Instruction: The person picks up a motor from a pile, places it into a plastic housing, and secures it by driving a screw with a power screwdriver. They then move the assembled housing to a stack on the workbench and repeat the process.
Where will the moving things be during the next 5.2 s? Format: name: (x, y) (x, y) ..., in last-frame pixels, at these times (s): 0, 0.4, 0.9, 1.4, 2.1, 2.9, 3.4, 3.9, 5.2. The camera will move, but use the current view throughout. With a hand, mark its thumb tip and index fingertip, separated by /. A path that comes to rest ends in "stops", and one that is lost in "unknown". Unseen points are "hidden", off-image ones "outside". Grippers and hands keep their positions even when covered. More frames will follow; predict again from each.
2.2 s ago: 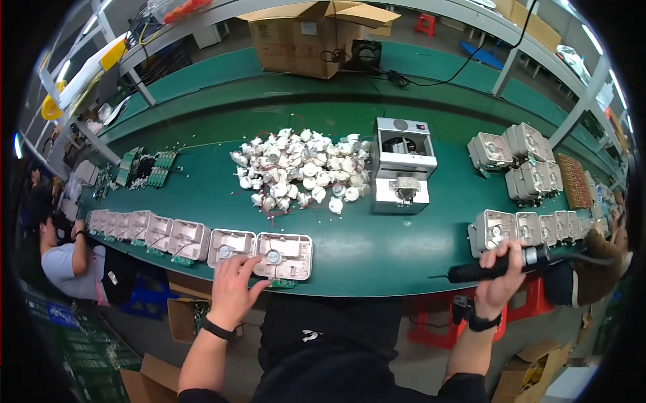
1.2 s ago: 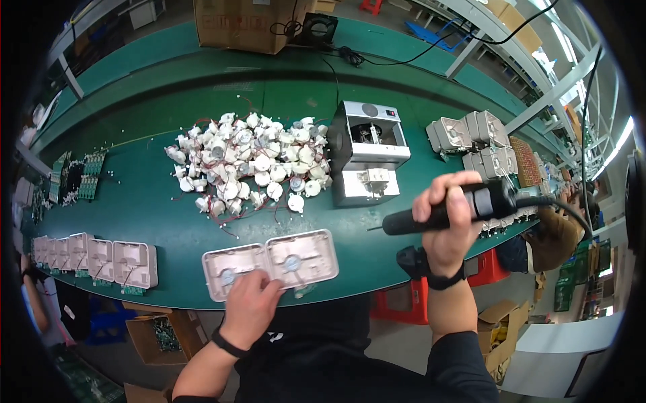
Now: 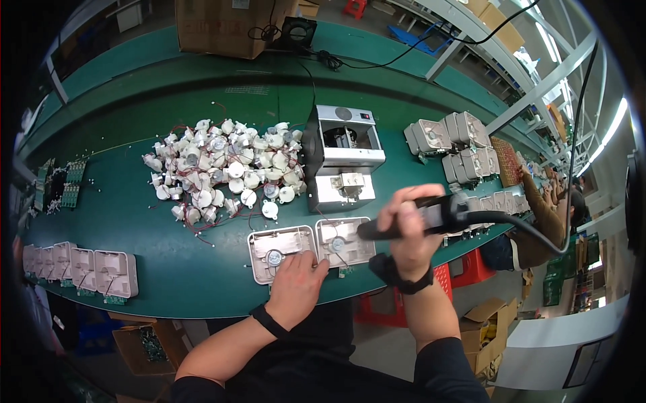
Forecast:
black power screwdriver: (416, 219) (421, 168) (388, 235) (378, 238) (420, 220) (359, 254) (410, 179) (423, 189) (314, 243)
beige plastic housing: (344, 242) (363, 242) stops
beige plastic housing: (283, 253) (285, 255) (286, 253) (286, 252) (304, 255) (303, 254) (305, 255) (304, 255) (297, 255)
left hand: (324, 275)/(323, 266) (272, 265)/(252, 241) (276, 263)/(253, 233) (277, 262)/(256, 230) (292, 264)/(270, 234) (294, 265)/(272, 233) (296, 268)/(273, 229) stops
right hand: (394, 206)/(403, 196) (407, 153)/(411, 150) (364, 229)/(379, 212) (354, 231)/(368, 218) (412, 201)/(416, 189) (335, 250)/(351, 230) (403, 156)/(403, 155) (418, 167)/(417, 162) (282, 249)/(293, 226)

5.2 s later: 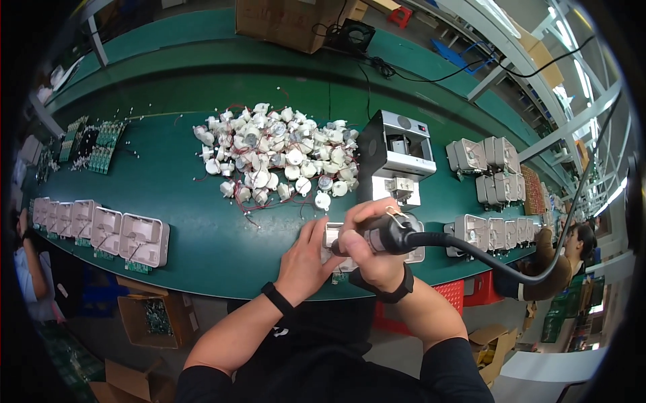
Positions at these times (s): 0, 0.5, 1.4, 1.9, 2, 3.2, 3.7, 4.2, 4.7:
black power screwdriver: (378, 236) (289, 265) (280, 262) (276, 267) (272, 267) (292, 278) (400, 281) (357, 284) (335, 289)
beige plastic housing: (410, 248) (410, 248) (438, 237) (447, 244) (454, 242) (488, 191) (481, 192) stops
beige plastic housing: (345, 248) (370, 247) (386, 241) (389, 253) (394, 256) (456, 190) stops
left hand: (342, 261)/(323, 221) (304, 309)/(298, 287) (292, 301)/(284, 287) (288, 302)/(279, 289) (285, 302)/(276, 289) (298, 310)/(289, 297) (256, 271)/(240, 242) (129, 238)/(116, 232) (86, 226)/(77, 223)
right hand: (347, 238)/(362, 218) (343, 257)/(355, 241) (412, 247)/(417, 254) (415, 254)/(421, 262) (422, 256)/(429, 266) (446, 210)/(446, 212) (393, 264)/(394, 248) (358, 268)/(369, 251) (343, 268)/(356, 250)

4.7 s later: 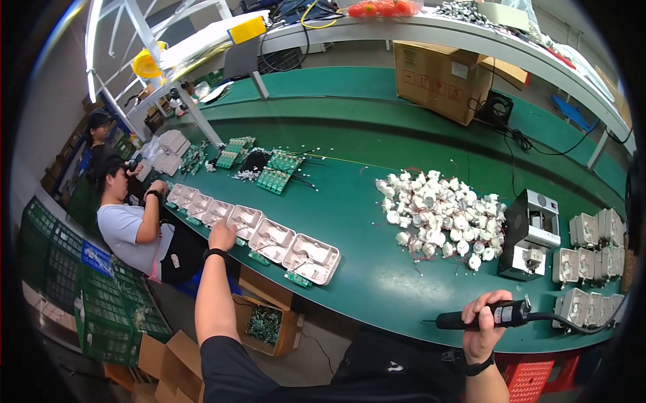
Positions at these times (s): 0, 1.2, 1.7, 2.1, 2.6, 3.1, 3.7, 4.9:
black power screwdriver: (485, 316) (533, 319) (560, 267) (546, 269) (551, 266) stops
beige plastic housing: (312, 259) (472, 301) (502, 302) (511, 306) stops
beige plastic housing: (273, 240) (422, 293) (458, 295) (472, 300) stops
beige plastic housing: (243, 223) (372, 278) (408, 286) (424, 295) stops
beige plastic housing: (217, 214) (326, 264) (357, 271) (371, 282) stops
small white motor with wires: (474, 262) (474, 262) (474, 262) (474, 262) (474, 262) (478, 249) (527, 254) (483, 339)
small white motor with wires: hidden hidden hidden hidden hidden (398, 209) hidden (452, 337)
left hand: (235, 224)/(225, 219) (335, 278)/(332, 274) (370, 290)/(367, 284) (390, 278)/(386, 270) (400, 246)/(406, 232) (413, 192)/(419, 199) (451, 234)/(461, 223) (470, 346)/(478, 331)
right hand: (484, 309)/(495, 298) (523, 310)/(536, 304) (565, 247)/(561, 252) (556, 256)/(553, 253) (480, 271)/(487, 261) (479, 258)/(484, 248) (528, 256)/(524, 244) (481, 351)/(490, 331)

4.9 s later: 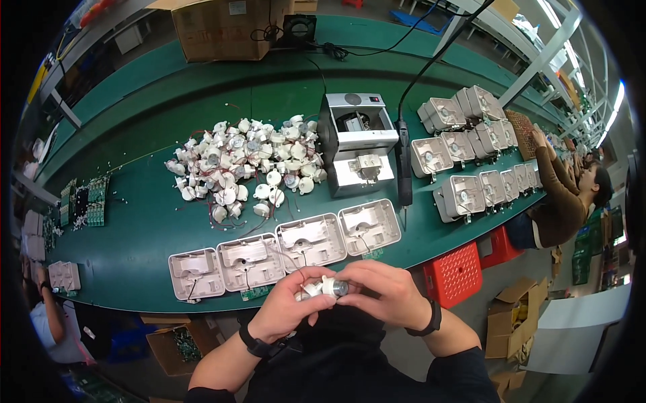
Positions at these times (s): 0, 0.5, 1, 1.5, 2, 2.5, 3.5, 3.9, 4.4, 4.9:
small white motor with wires: (335, 288) (369, 239) (364, 235) (360, 230) stops
small white motor with wires: (314, 289) (320, 289) (321, 294) (315, 285) (311, 292) (309, 256) (300, 248) stops
small white motor with wires: (302, 296) (309, 300) (307, 310) (299, 298) (299, 309) (278, 310) (279, 314) (262, 314) (241, 287) (245, 269)
small white motor with wires: (261, 210) (261, 210) (261, 210) (261, 210) (261, 210) (261, 210) (261, 210) (261, 210) (261, 210) (259, 196)
left hand: (330, 298)/(333, 275) (331, 297)/(334, 276) (318, 299)/(329, 283) (320, 295)/(319, 275) (304, 291)/(313, 278) (282, 300)/(290, 284) (293, 322)/(298, 302) (275, 323)/(271, 303) (249, 297)/(243, 279) (249, 280)/(243, 262)
right hand: (346, 299)/(339, 277) (374, 256)/(373, 243) (372, 241)/(365, 234) (329, 288)/(329, 277) (331, 295)/(326, 283) (316, 272)/(313, 251) (285, 292)/(283, 283) (270, 317)/(268, 312) (272, 307)/(263, 292) (265, 217)/(263, 210)

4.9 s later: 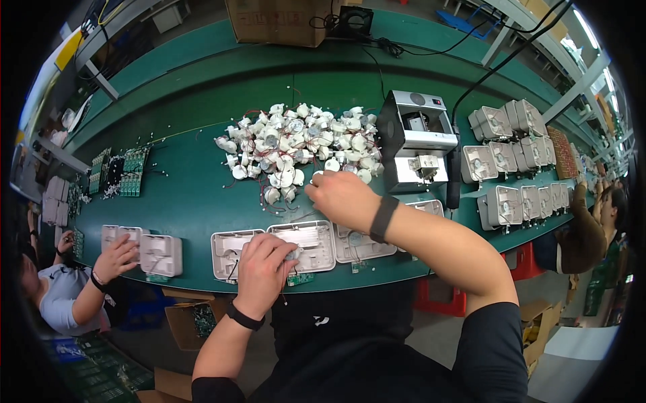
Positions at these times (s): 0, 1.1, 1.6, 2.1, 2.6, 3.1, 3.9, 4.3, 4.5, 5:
black power screwdriver: (454, 171) (454, 171) (454, 171) (454, 171) (454, 171) (454, 171) (515, 164) (503, 151) (488, 145) (493, 219)
small white motor with wires: (316, 182) (302, 272) (288, 283) (295, 303) (268, 291) (226, 264) (229, 260) (228, 261) (231, 259) (230, 255)
left hand: (296, 265)/(293, 247) (287, 270)/(305, 246) (273, 287)/(285, 263) (298, 306)/(309, 281) (277, 308)/(274, 287) (230, 271)/(225, 258) (228, 271)/(211, 243) (226, 271)/(206, 248) (227, 268)/(208, 245) (227, 261)/(212, 240)
right hand: (319, 204)/(318, 196) (309, 281)/(299, 254) (309, 261)/(303, 265) (314, 264)/(305, 272) (288, 345)/(271, 335) (440, 206)/(447, 190) (524, 142)/(522, 139) (503, 132)/(501, 127) (483, 127)/(483, 124) (487, 209)/(490, 201)

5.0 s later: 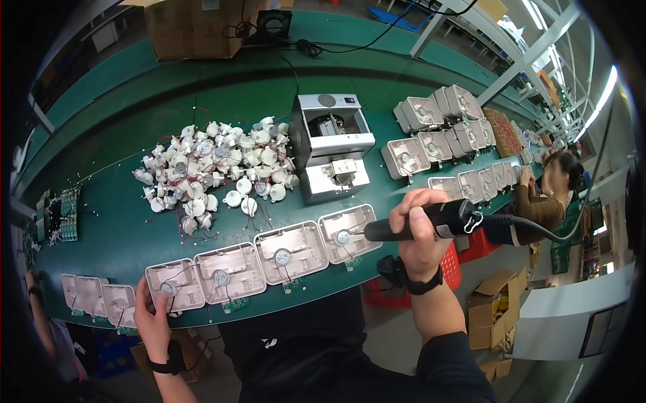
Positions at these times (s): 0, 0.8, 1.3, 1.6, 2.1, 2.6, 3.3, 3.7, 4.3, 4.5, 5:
black power screwdriver: (422, 223) (404, 215) (417, 154) (425, 219) (409, 220) (435, 166) (383, 229) (369, 233) (407, 156) (397, 204) (342, 244)
beige plastic housing: (175, 286) (174, 286) (194, 279) (192, 280) (192, 280) (196, 280) stops
small white motor with wires: (167, 290) (167, 290) (185, 284) (184, 284) (184, 285) (187, 284) stops
left hand: (164, 296)/(147, 277) (165, 293)/(152, 279) (183, 288)/(165, 273) (180, 287)/(165, 272) (181, 288)/(165, 273) (184, 288)/(168, 273) (187, 287)/(170, 272) stops
right hand: (414, 213)/(416, 204) (388, 206)/(394, 200) (403, 135)/(400, 136) (410, 209)/(412, 200) (391, 212)/(396, 205) (426, 148)/(424, 146) (358, 225)/(363, 215) (337, 232)/(345, 222) (398, 138)/(397, 138) (382, 187)/(380, 181) (304, 250)/(311, 235)

